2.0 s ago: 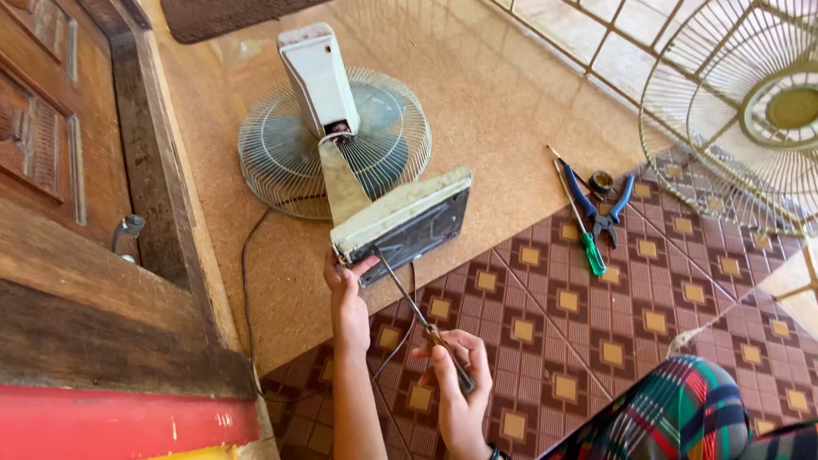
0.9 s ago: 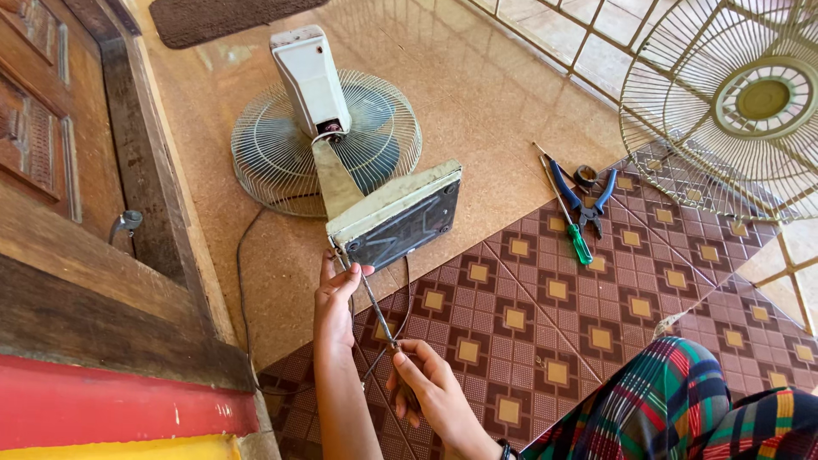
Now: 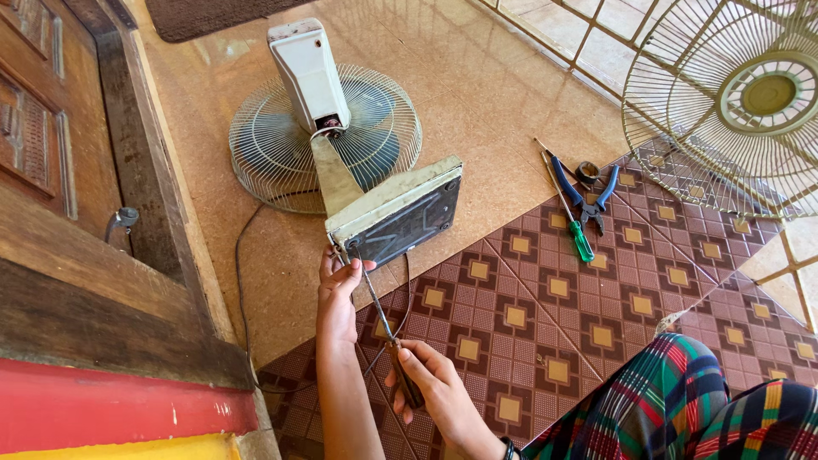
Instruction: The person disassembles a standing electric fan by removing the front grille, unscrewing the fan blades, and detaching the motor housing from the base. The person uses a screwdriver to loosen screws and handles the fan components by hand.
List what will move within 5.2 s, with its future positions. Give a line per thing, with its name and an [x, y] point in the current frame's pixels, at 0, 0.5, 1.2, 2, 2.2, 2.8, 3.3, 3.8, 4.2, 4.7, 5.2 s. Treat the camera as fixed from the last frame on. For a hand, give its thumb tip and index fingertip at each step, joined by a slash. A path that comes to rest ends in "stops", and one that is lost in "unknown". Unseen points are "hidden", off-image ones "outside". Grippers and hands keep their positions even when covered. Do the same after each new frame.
left hand: [356, 260]/[335, 240] [355, 259]/[339, 238] [359, 259]/[348, 237] [360, 259]/[335, 235] [360, 260]/[341, 234] [360, 263]/[339, 237] [359, 259]/[333, 237] [359, 254]/[340, 245] [364, 258]/[374, 261] stops

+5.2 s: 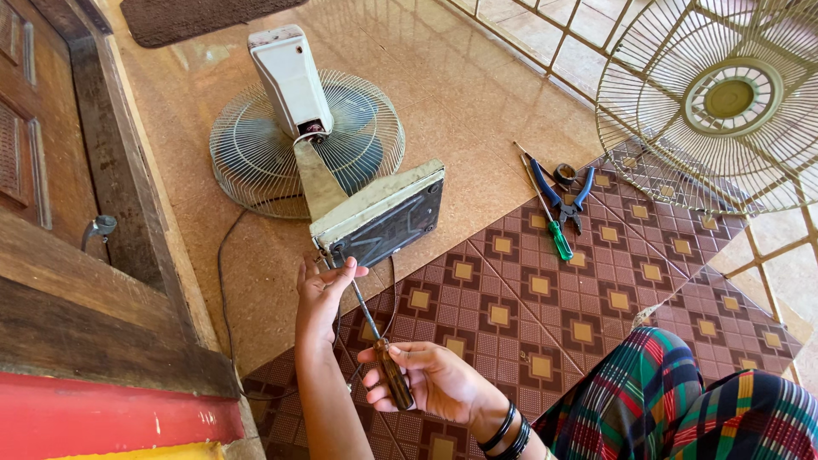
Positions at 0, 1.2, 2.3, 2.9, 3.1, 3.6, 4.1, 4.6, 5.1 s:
left hand: [350, 261]/[358, 265] [357, 276]/[363, 278] [357, 273]/[359, 273] [355, 277]/[362, 271] [358, 279]/[363, 271] [357, 279]/[361, 266] [359, 279]/[366, 274] [362, 280]/[369, 274] [366, 280]/[370, 270]
right hand: [396, 345]/[365, 357] [377, 364]/[372, 346] [390, 351]/[379, 356] [381, 366]/[370, 362] [381, 363]/[368, 362] [385, 365]/[378, 369] [403, 353]/[380, 340] [400, 359]/[379, 349] [405, 345]/[382, 343]

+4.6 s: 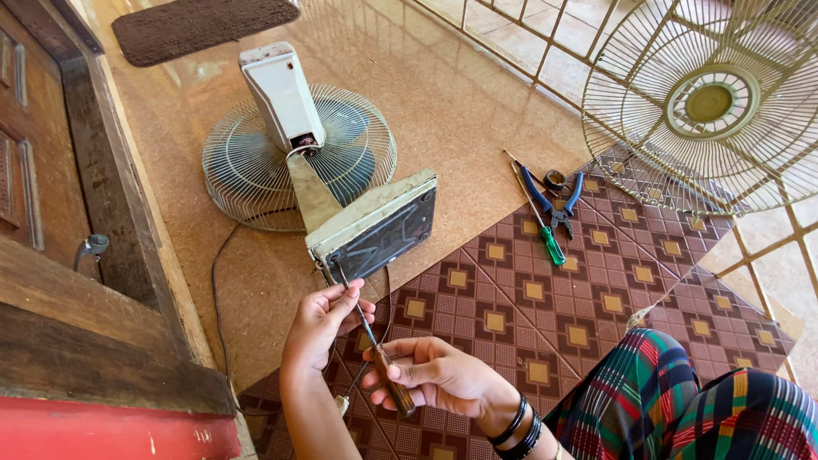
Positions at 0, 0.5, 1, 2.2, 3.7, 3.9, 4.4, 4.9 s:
right hand: [395, 367]/[374, 359] [399, 353]/[377, 352] [397, 358]/[367, 353] [402, 353]/[377, 371] [386, 363]/[359, 373] [386, 364]/[359, 374] [384, 364]/[359, 375] [365, 375]/[364, 376]

